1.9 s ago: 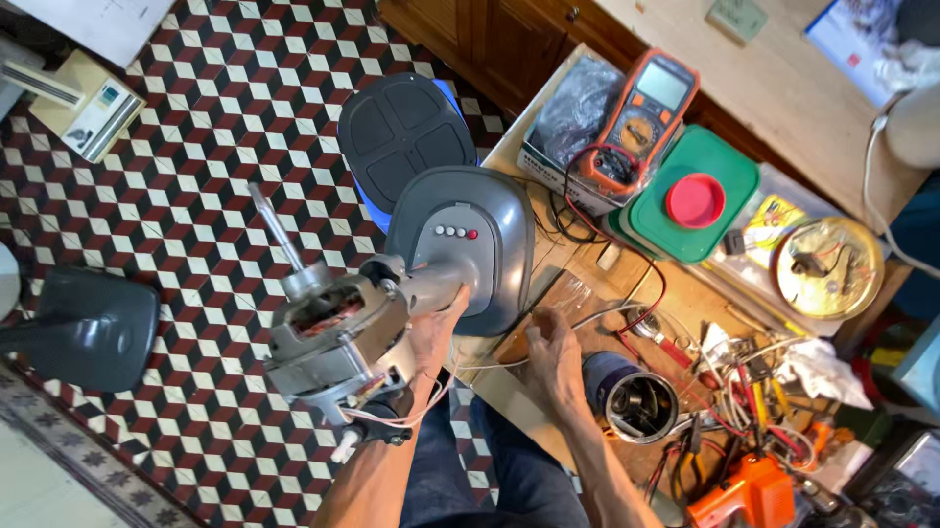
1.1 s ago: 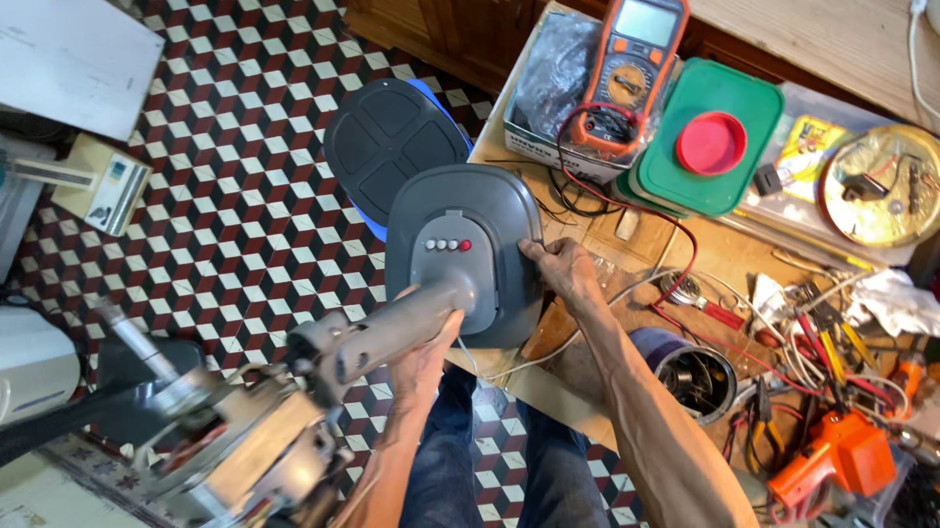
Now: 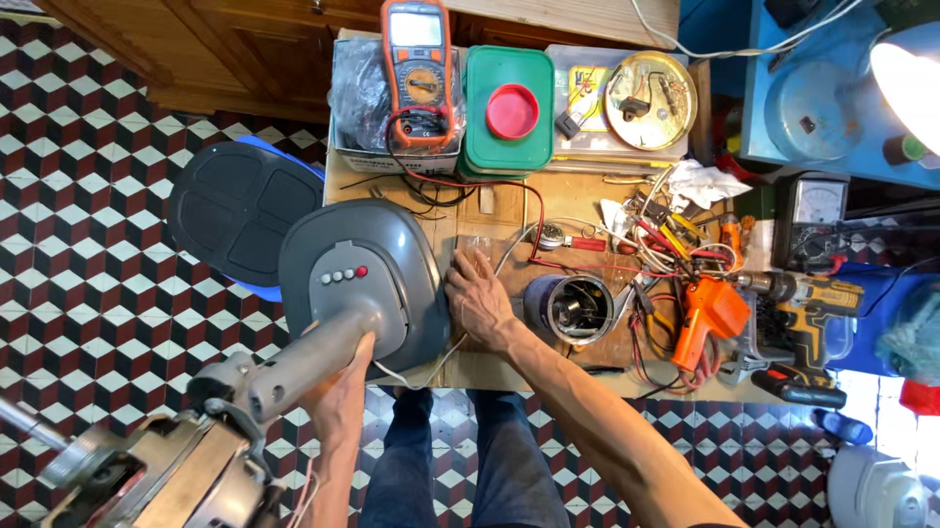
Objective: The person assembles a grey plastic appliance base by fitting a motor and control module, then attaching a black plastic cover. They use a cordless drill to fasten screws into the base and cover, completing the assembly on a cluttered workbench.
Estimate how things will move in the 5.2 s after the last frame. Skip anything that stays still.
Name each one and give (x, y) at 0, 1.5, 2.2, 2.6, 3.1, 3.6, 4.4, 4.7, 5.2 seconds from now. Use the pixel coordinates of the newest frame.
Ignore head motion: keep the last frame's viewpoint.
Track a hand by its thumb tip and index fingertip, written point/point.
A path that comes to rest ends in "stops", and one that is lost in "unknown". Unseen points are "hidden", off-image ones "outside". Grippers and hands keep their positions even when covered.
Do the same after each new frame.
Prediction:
grey fan stand with bare motor: (347, 323) (362, 321) (375, 339) (377, 338) (381, 325) (375, 331) (346, 332) (347, 345) (351, 345)
left hand: (370, 339)/(335, 325) (361, 390)/(359, 341) (354, 323)/(350, 289) (357, 326)/(355, 293) (358, 319)/(351, 289) (344, 357)/(338, 291) (315, 374)/(342, 320) (344, 382)/(363, 325) (336, 389)/(353, 333)
right hand: (452, 301)/(451, 287) (342, 371)/(354, 326) (353, 379)/(395, 342) (365, 348)/(405, 315) (350, 339)/(386, 308) (342, 360)/(376, 322) (289, 391)/(323, 352) (392, 377)/(414, 358) (386, 356)/(396, 349)

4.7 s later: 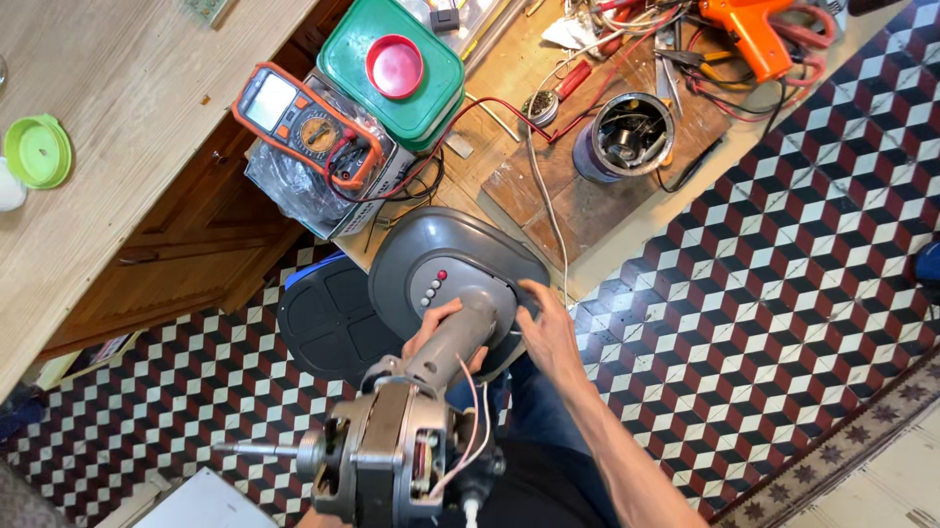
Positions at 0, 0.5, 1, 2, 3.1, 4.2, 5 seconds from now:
white power cord: (551, 213) (551, 213) (551, 213) (551, 213) (537, 274) (560, 248) (560, 248)
left hand: (488, 348)/(457, 300) (487, 358)/(455, 311) (496, 349)/(465, 306) (462, 343)/(452, 288) (477, 385)/(459, 283) (467, 323)/(483, 270) (439, 315)/(480, 261)
right hand: (518, 312)/(519, 283) (500, 302)/(503, 290) (499, 295)/(523, 299) (496, 351)/(505, 355) (500, 355)/(505, 351) (463, 354)/(536, 329) (502, 305)/(537, 318)

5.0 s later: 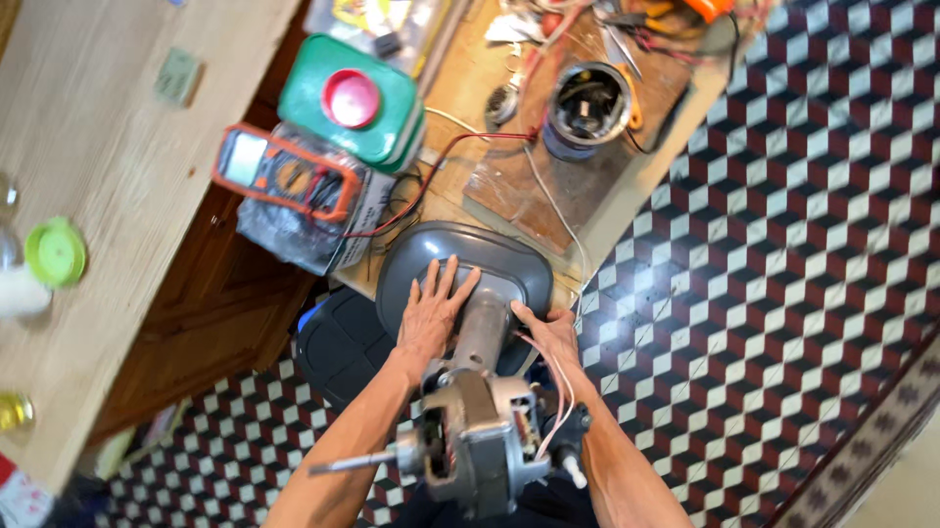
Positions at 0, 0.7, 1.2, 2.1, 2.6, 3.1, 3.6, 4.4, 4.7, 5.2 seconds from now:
grey fan stand with bare motor: (485, 315) (476, 293) (474, 297) (413, 316) (408, 285) (413, 274) (418, 276) (400, 269) stops
left hand: (450, 325)/(479, 262) (426, 266)/(370, 268) (426, 258)/(359, 269) (348, 352)/(358, 335) (420, 399)/(436, 384) (494, 312)/(507, 315) (446, 271)/(407, 271) (597, 257)/(616, 243) (908, 240)/outside (922, 138)/(903, 133)
right hand: (511, 301)/(551, 310) (499, 351)/(521, 297) (483, 327)/(497, 278) (427, 355)/(387, 293) (387, 281)/(366, 250) (425, 248)/(391, 258) (419, 275)/(394, 262) (700, 315)/(677, 273) (914, 220)/(852, 196) outside/(938, 111)

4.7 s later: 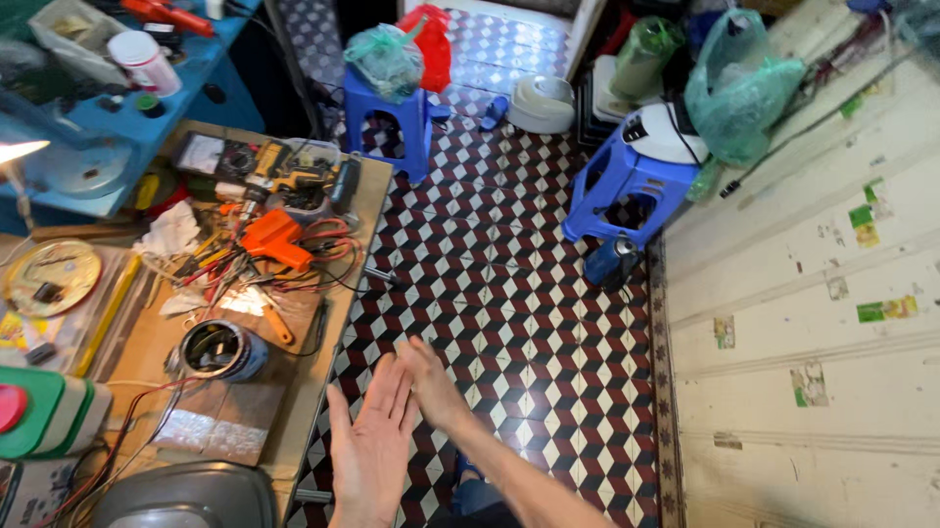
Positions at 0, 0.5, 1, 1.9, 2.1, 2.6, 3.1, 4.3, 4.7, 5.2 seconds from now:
grey fan stand with bare motor: (184, 506) (184, 506) (184, 506) (184, 506) (184, 506) (184, 506) (160, 485) (127, 509) (144, 505) (159, 502)
left hand: (337, 384)/(393, 357) (412, 308)/(427, 302) (331, 289)/(356, 296) (237, 428)/(245, 417) (218, 509)/(230, 498) outside (218, 523)/outside outside outside outside
right hand: (400, 358)/(389, 351) (444, 289)/(411, 293) (408, 283)/(414, 282) (253, 367)/(251, 368) (254, 402)/(249, 401) (30, 471)/(56, 486) outside outside outside (86, 507)/(125, 521)

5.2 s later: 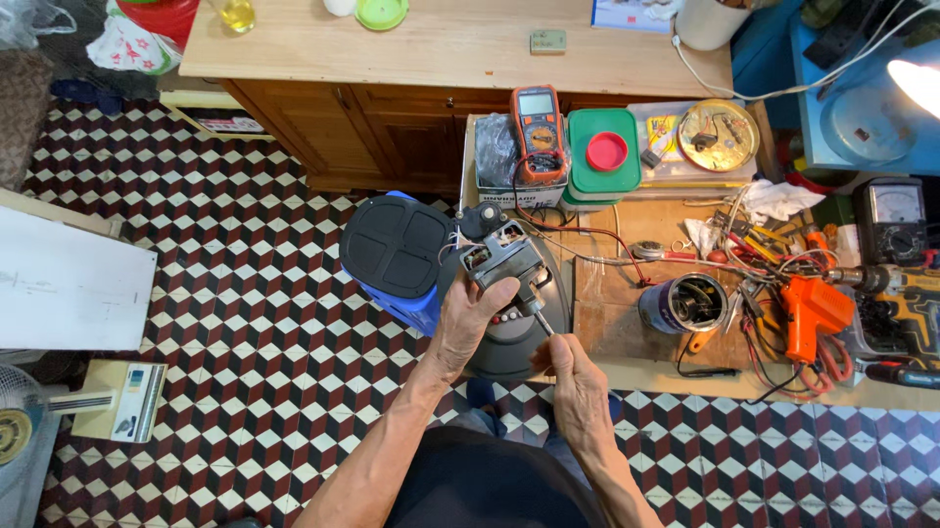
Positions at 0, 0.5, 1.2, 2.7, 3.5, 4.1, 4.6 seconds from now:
grey fan stand with bare motor: (507, 301) (498, 286) (498, 285) (504, 289) (509, 293) (513, 287) (513, 251)
left hand: (511, 286)/(508, 252) (513, 268)/(508, 245) (418, 274)/(455, 263) (402, 268)/(435, 259) (561, 324)/(557, 323) (548, 295)/(485, 269) (520, 253)/(431, 267)
right hand: (558, 340)/(539, 357) (563, 335)/(566, 331) (561, 328)/(553, 339) (602, 321)/(557, 342) (602, 367)/(571, 377) (600, 337)/(587, 354) (623, 312)/(622, 329)

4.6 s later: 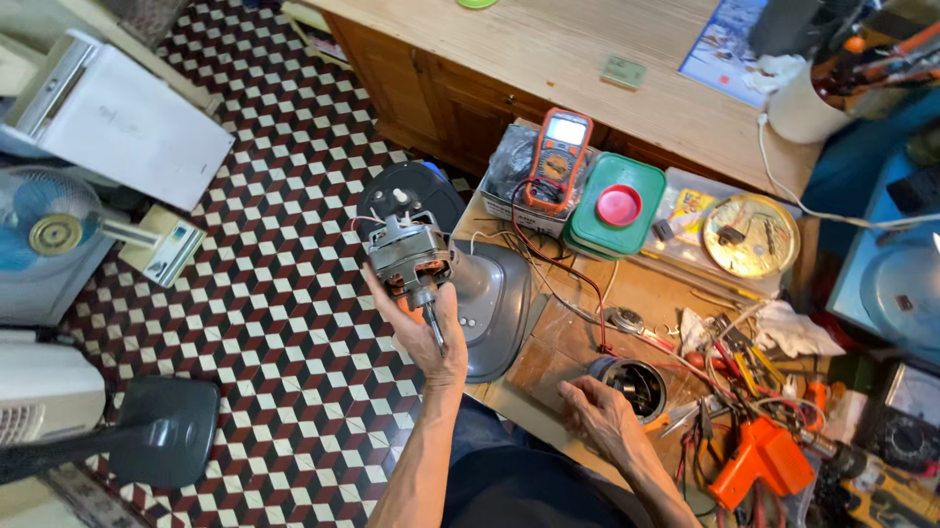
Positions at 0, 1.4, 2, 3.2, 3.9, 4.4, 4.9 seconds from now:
grey fan stand with bare motor: (458, 282) (452, 298) (483, 306) (562, 338) (446, 341) (520, 384) (555, 357)
blue tin can of metal parts: (629, 390) (629, 390) (629, 390) hidden (614, 421) (678, 431) (734, 387)
left hand: (452, 288)/(369, 264) (431, 308)/(436, 283) (385, 295)/(389, 289) (497, 272)/(517, 277) (473, 313)/(488, 331) (491, 299)/(506, 319) (499, 292)/(519, 295)
right hand: (565, 386)/(562, 401) (603, 422)/(599, 434) (569, 372)/(599, 324) (716, 467)/(716, 442) (628, 442)/(619, 441) (684, 451)/(673, 443) (744, 410)/(728, 403)

